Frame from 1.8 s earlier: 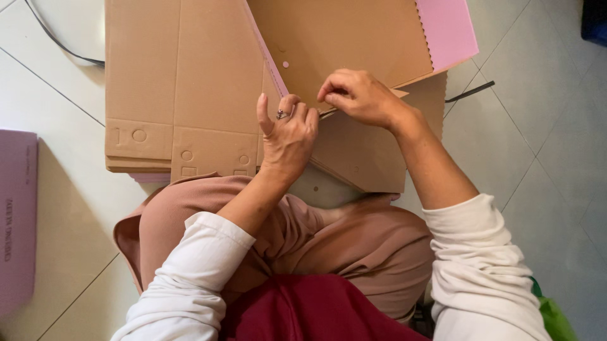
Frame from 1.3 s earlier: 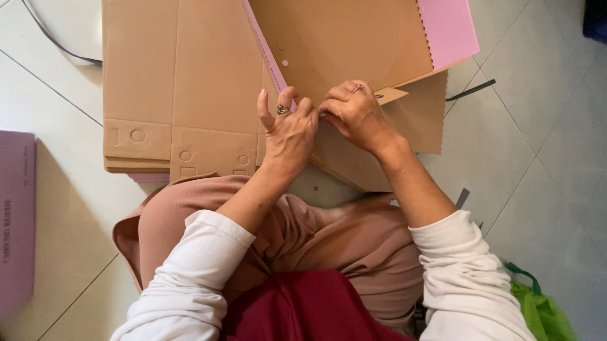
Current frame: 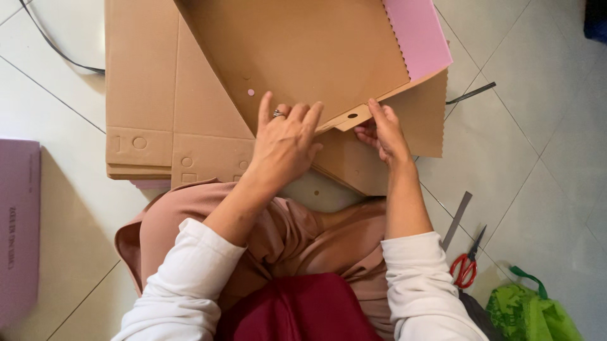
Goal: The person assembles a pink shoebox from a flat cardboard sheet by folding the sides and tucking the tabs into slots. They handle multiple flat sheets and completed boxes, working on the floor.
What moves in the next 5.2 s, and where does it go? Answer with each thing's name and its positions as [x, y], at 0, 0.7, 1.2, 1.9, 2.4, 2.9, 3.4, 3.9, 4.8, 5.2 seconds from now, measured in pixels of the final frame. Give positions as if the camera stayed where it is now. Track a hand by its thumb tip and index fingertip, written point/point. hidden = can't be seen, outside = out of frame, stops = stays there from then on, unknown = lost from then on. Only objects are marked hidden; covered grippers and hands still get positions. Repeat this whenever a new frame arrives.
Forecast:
pink cardboard shoebox: [313, 52] [314, 56] [292, 61] [292, 64] [290, 64] [290, 67] [281, 69] [277, 70] [274, 70] [269, 69]
left hand: [317, 145]/[318, 105] [312, 149]/[319, 141] [326, 121]/[315, 106] [321, 113]/[318, 114] [313, 117]/[316, 116] [317, 117]/[321, 114] [321, 110]/[319, 111] [319, 113]/[320, 112] [322, 125]/[327, 115] [320, 122]/[325, 112]
right hand: [372, 103]/[367, 109] [376, 100]/[371, 96] [341, 125]/[344, 108] [334, 124]/[327, 128] [336, 131]/[331, 131] [331, 133]/[327, 135] [329, 134]/[326, 132] [328, 130]/[326, 130] stops

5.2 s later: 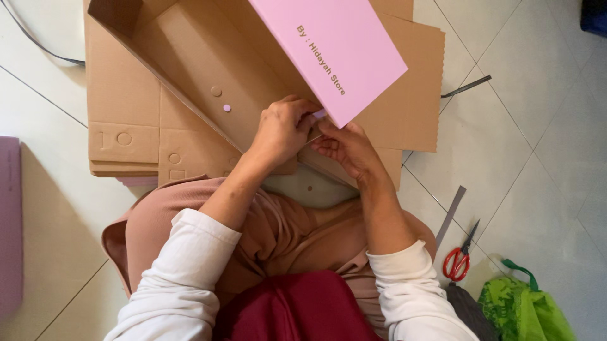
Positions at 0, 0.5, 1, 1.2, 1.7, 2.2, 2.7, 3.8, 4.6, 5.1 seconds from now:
pink cardboard shoebox: [261, 62] [261, 64] [262, 62] [262, 65] [262, 65] [257, 69] [255, 68] [254, 70] stops
left hand: [313, 116]/[319, 106] [315, 120]/[316, 113] [315, 117]/[320, 108] [315, 119]/[321, 112] [316, 123]/[325, 114] [309, 117]/[314, 111] [311, 120]/[316, 115] [310, 122]/[303, 122] [306, 122]/[302, 124] [313, 127]/[310, 124]
right hand: [324, 122]/[319, 124] [323, 125]/[321, 122] [321, 123]/[316, 124] [323, 124]/[319, 122] [322, 124]/[321, 120] [322, 124]/[321, 116] [322, 122]/[320, 119] [322, 128]/[321, 124] [321, 135]/[318, 129] [321, 132]/[324, 122]

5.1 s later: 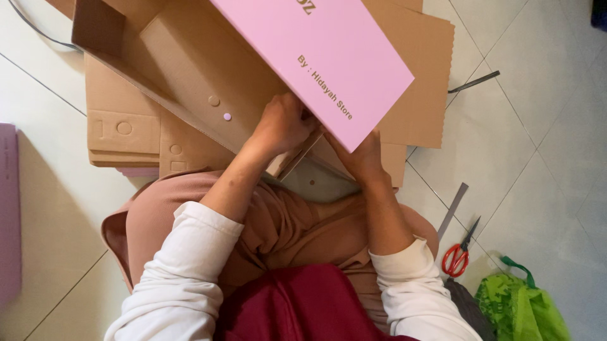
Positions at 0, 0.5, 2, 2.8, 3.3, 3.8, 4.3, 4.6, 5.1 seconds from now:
pink cardboard shoebox: [258, 64] [255, 65] [260, 63] [259, 65] [259, 61] [263, 56] [264, 56] [286, 59] [323, 58]
left hand: [316, 120]/[313, 117] [323, 116]/[318, 113] [311, 113]/[320, 106] [314, 126]/[313, 122] [311, 132]/[312, 121] [313, 127]/[305, 116] [316, 124]/[322, 114] [331, 118]/[312, 119] [194, 60]/[115, 1]
right hand: [324, 126]/[328, 115] [340, 116]/[340, 107] [327, 118]/[327, 111] [335, 117]/[329, 112] [334, 114]/[327, 114] [327, 117]/[323, 108] [325, 128]/[327, 111] [342, 106]/[346, 124] [386, 102]/[394, 94]

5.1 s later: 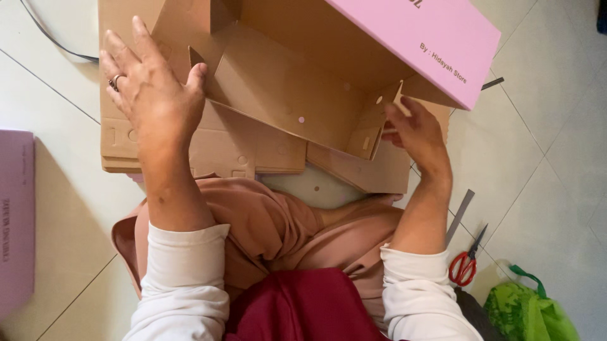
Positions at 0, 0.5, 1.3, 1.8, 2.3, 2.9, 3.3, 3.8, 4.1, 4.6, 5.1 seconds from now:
pink cardboard shoebox: [327, 66] [326, 72] [367, 64] [357, 81] [379, 88] [379, 95] [365, 89] [351, 83] [342, 77] [337, 77] [325, 82]
left hand: [202, 69]/[129, 15] [219, 67]/[165, 37] [267, 80]/[266, 53] [231, 121]/[258, 94] [296, 108]/[295, 54] [334, 161]/[322, 75] [339, 159]/[313, 117] [333, 139]/[291, 116] [317, 121]/[269, 128] [296, 122]/[250, 131] [245, 120]/[200, 134]
right hand: [390, 109]/[398, 101] [401, 110]/[411, 91] [307, 158]/[296, 154] [390, 146]/[383, 149] [511, 148]/[460, 156] [491, 122]/[444, 148] [459, 142]/[427, 140] [433, 131]/[421, 129] [465, 143]/[438, 135] [484, 145]/[451, 143] [430, 144]/[444, 136]

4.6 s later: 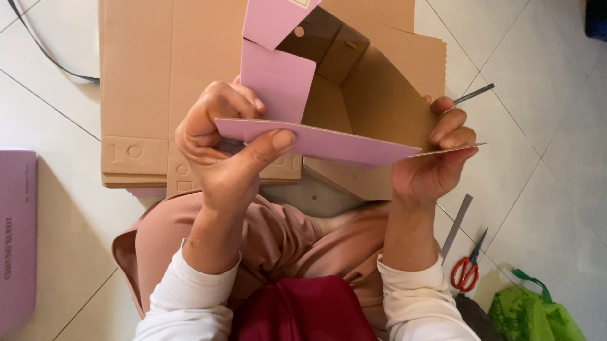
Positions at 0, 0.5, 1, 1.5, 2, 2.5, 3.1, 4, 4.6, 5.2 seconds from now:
pink cardboard shoebox: [327, 90] [315, 95] [313, 95] [312, 89] [308, 85] [315, 84] [319, 84] [323, 76] [287, 66] [286, 71]
left hand: [288, 135]/[244, 144] [238, 135]/[195, 148] [220, 120]/[187, 125] [333, 173]/[336, 162] [332, 184]/[305, 147] [278, 111]/[229, 62] [272, 91]/[242, 81] [293, 122]/[272, 122] [262, 134]/[244, 125] [303, 140]/[317, 126]
right hand: [474, 151]/[442, 150] [421, 151]/[435, 143] [409, 165]/[417, 157] [389, 167]/[401, 158] [359, 181]/[370, 178] [374, 162]/[387, 150] [370, 162]/[402, 149] [363, 144]/[378, 133] [334, 141]/[344, 132] [330, 175]/[329, 156]

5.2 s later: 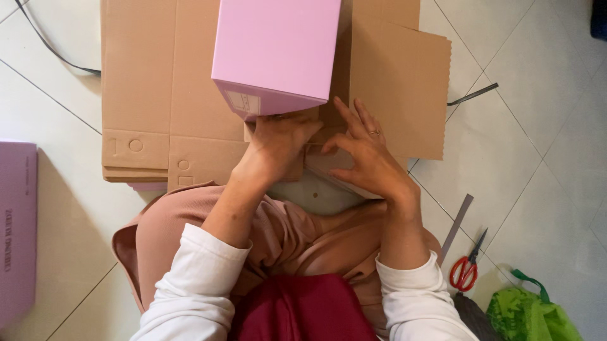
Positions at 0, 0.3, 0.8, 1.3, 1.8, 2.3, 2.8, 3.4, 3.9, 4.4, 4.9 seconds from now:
pink cardboard shoebox: [289, 66] [279, 56] [274, 55] [291, 56] [303, 57] [249, 53] [308, 65] [242, 53] [244, 58] [268, 66] [253, 64]
left hand: [305, 137]/[319, 123] [302, 131]/[308, 120] [287, 137]/[293, 138] [315, 139]/[319, 137] [293, 144]/[304, 140] [308, 137]/[318, 129] [311, 154]/[321, 152] [315, 134]/[325, 127] [333, 128]/[340, 120] [342, 130]/[339, 128] [338, 115]/[333, 116]
right hand: [332, 172]/[331, 153] [336, 154]/[332, 146] [345, 134]/[354, 126] [357, 129]/[370, 120] [357, 135]/[371, 124] [318, 155]/[343, 121] [357, 130]/[375, 97] [343, 118]/[328, 99] [347, 133]/[349, 136] [349, 138]/[342, 142] [344, 147]/[340, 144]

